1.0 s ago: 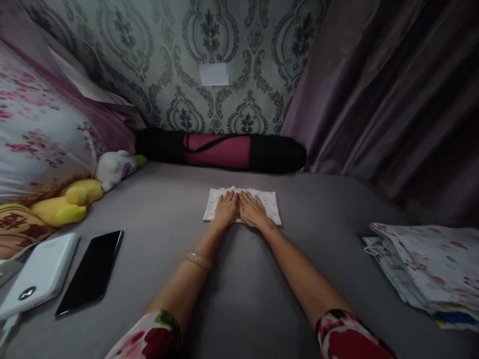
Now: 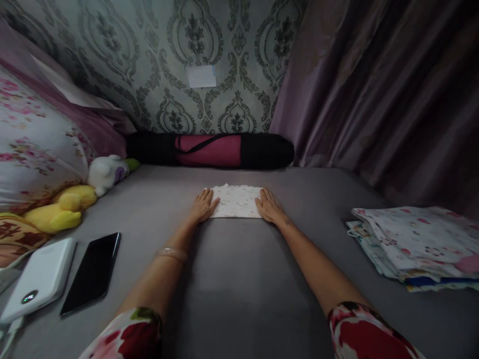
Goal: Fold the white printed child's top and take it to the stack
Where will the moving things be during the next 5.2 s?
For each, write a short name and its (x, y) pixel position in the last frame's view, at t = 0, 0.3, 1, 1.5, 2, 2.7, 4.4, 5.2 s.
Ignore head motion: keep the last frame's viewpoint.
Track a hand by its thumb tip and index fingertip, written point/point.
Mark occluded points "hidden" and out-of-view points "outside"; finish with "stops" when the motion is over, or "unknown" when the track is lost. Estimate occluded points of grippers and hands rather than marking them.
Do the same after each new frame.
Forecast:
left hand: (218, 199)/(213, 191) (217, 197)/(212, 188) (227, 197)/(222, 190) (232, 198)/(228, 191) (236, 200)/(234, 193) (222, 196)/(223, 190) (203, 197)/(204, 190) (211, 200)/(213, 198)
right hand: (257, 199)/(262, 190) (255, 197)/(258, 189) (247, 197)/(249, 189) (244, 198)/(245, 190) (240, 198)/(241, 190) (228, 199)/(228, 190) (211, 199)/(214, 191) (233, 192)/(238, 185)

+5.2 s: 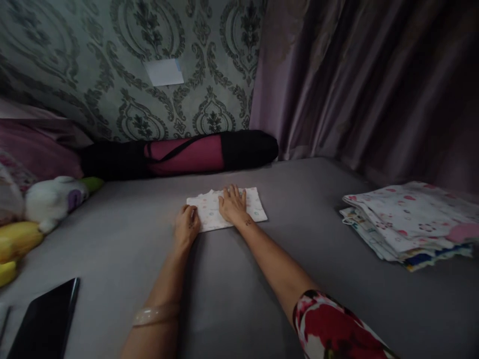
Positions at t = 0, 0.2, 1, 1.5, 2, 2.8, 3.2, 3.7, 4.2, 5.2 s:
white printed child's top: (225, 208) (225, 208) (224, 208) (223, 209) (221, 209) (234, 213) (236, 238) stops
left hand: (196, 211)/(199, 208) (196, 211)/(199, 209) (200, 206)/(200, 206) (199, 203)/(200, 197) (200, 201)/(198, 200) (192, 218)/(199, 211) (191, 268)/(205, 258) (228, 230)/(228, 218) (220, 230)/(213, 217) (222, 246)/(215, 229)
right hand: (220, 198)/(224, 189) (222, 199)/(229, 190) (247, 190)/(246, 190) (246, 190)/(246, 188) (245, 191)/(244, 187) (276, 207)/(265, 205) (290, 243)/(273, 244) (230, 235)/(225, 219) (248, 221)/(249, 208) (244, 237)/(241, 219)

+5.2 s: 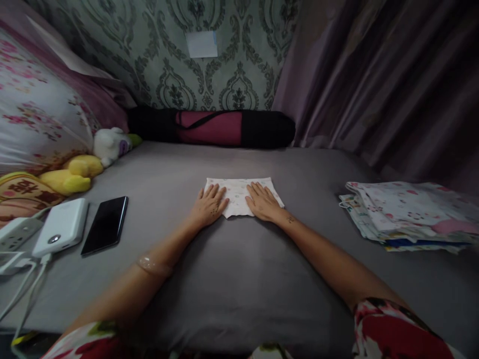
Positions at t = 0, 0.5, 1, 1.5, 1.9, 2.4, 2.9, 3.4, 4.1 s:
left hand: (228, 200)/(225, 189) (217, 197)/(217, 189) (217, 197)/(217, 189) (215, 196)/(215, 187) (213, 195)/(214, 186) (209, 192)/(211, 186) (198, 191)/(204, 183) (198, 191)/(203, 182) (214, 197)/(218, 190)
right hand: (247, 198)/(248, 187) (255, 190)/(257, 182) (245, 191)/(246, 183) (235, 192)/(237, 184) (227, 192)/(229, 183) (217, 192)/(221, 183) (209, 191)/(212, 181) (203, 191)/(206, 182) (229, 190)/(233, 181)

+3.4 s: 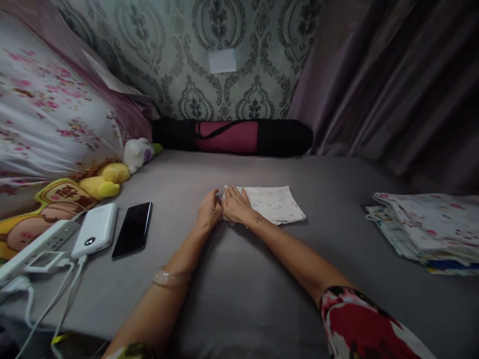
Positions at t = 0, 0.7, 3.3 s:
white printed child's top: (260, 204) (260, 205) (331, 201)
left hand: (216, 199)/(221, 190) (232, 206)/(235, 198) (324, 181)/(317, 172)
right hand: (222, 199)/(224, 190) (247, 199)/(250, 189) (382, 194)/(381, 195)

